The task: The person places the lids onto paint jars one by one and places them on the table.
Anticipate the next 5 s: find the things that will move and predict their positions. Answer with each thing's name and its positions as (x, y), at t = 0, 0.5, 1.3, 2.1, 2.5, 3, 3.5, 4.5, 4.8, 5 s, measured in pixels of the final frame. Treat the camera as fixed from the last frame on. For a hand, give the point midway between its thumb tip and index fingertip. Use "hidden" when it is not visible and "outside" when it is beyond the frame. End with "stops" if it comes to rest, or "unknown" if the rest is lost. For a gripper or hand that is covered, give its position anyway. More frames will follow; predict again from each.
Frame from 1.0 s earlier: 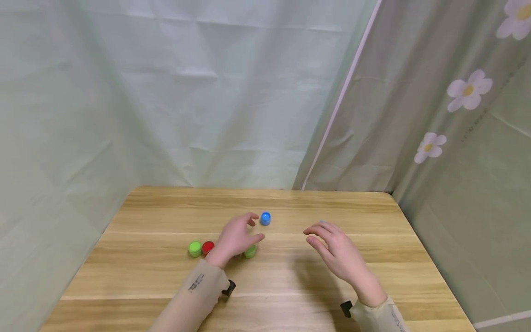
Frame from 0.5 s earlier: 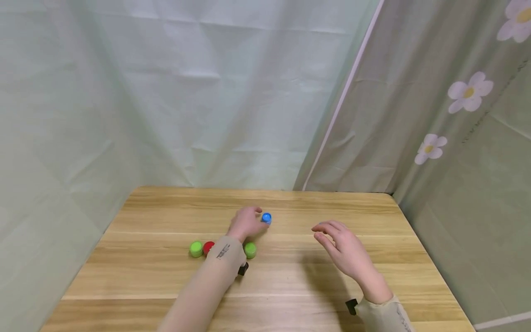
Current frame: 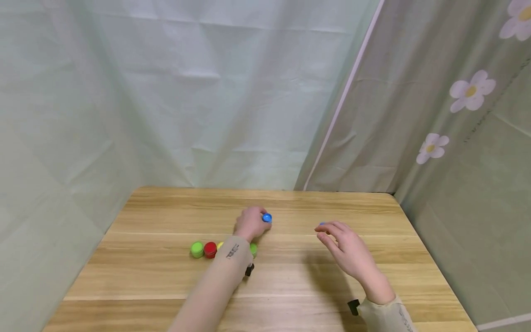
small blue paint jar: (266, 219) (265, 212) (261, 224) (276, 232) (276, 233) (276, 236) stops
blue jar lid: (324, 224) (324, 224) (325, 230) (297, 222) (287, 230) (286, 233) stops
left hand: (260, 220) (260, 215) (255, 226) (268, 235) (269, 236) (271, 239) stops
right hand: (309, 233) (322, 227) (313, 230) (289, 230) (274, 230) (274, 236) (272, 237) (272, 238) (274, 239) (275, 234)

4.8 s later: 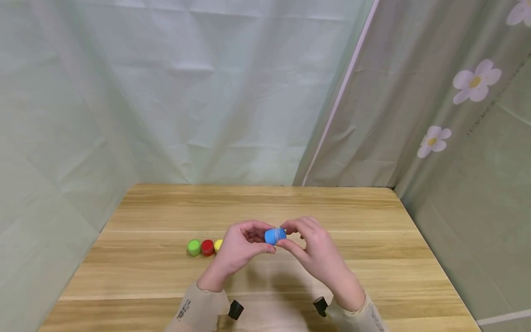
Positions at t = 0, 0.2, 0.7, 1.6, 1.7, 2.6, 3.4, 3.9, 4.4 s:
right hand: (270, 237) (271, 232) (271, 237) (269, 238) (269, 239) (270, 237) (273, 245) (276, 245) (278, 245)

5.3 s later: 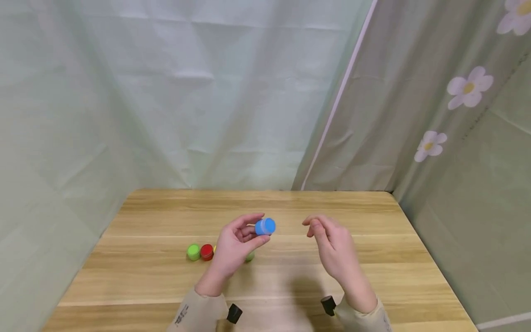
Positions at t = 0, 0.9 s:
small blue paint jar: (263, 227) (266, 245)
blue jar lid: (270, 225) (267, 243)
left hand: (258, 229) (263, 246)

